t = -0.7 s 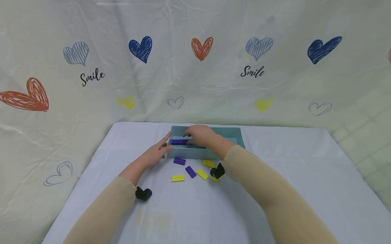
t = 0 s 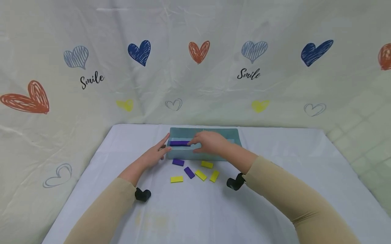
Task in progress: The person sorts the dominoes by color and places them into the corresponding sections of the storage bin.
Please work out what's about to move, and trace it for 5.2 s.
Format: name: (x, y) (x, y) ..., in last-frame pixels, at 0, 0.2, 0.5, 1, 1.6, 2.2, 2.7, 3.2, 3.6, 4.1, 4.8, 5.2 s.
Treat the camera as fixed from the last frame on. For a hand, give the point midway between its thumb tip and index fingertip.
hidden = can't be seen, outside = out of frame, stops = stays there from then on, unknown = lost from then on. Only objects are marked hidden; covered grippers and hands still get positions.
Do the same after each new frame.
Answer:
purple domino: (189, 173) (189, 173) (189, 173) (189, 173) (189, 173) (189, 171) (189, 169) (191, 156) (192, 147) (185, 140) (178, 141) (175, 142)
right hand: (196, 151) (200, 158) (201, 165) (195, 173) (192, 176) (192, 175) (193, 171) (196, 160) (197, 149) (191, 142) unknown

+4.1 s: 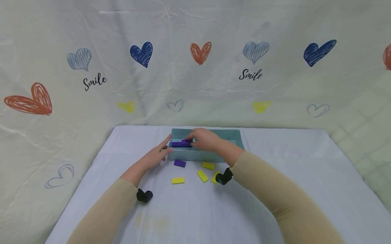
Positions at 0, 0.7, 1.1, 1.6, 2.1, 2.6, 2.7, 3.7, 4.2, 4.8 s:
purple domino: (187, 141) (180, 142) (177, 143) stops

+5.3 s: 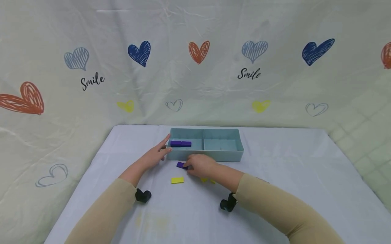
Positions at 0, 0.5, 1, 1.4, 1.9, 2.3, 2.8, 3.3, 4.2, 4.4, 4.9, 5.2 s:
purple domino: (182, 165) (185, 169) (185, 168) (185, 168) (185, 163) (189, 149) (188, 143) stops
right hand: (190, 171) (193, 173) (190, 172) (190, 171) (192, 165) (196, 152) (195, 145) (192, 144) (192, 143) (192, 144) (192, 142) (193, 140)

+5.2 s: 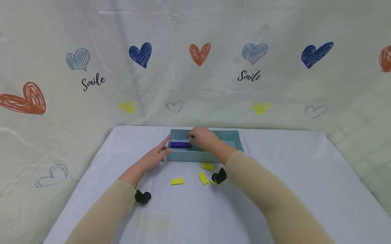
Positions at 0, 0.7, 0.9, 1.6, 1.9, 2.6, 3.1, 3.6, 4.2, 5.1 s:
left hand: (176, 142) (175, 143) (175, 143) (175, 143) (175, 143) (175, 143) (175, 143) (175, 143) (170, 151) (183, 183)
right hand: (193, 141) (206, 141) (216, 142) (248, 146) stops

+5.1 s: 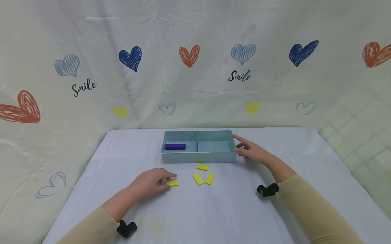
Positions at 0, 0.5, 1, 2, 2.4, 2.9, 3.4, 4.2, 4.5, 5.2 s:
yellow domino: (172, 183) (172, 183) (172, 183) (177, 170) (188, 157) (199, 148) (213, 141) (223, 144) stops
left hand: (178, 183) (177, 186) (175, 186) (180, 172) (191, 161) (202, 150) (217, 144) (228, 145) stops

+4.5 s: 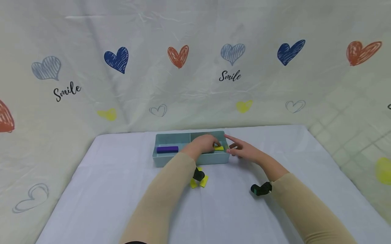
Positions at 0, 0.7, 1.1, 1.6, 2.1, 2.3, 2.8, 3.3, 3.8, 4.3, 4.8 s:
left hand: (223, 148) (223, 147) (223, 145) (220, 142) (213, 147) (205, 154) (194, 168) (196, 180) (197, 183) (196, 186) (196, 187)

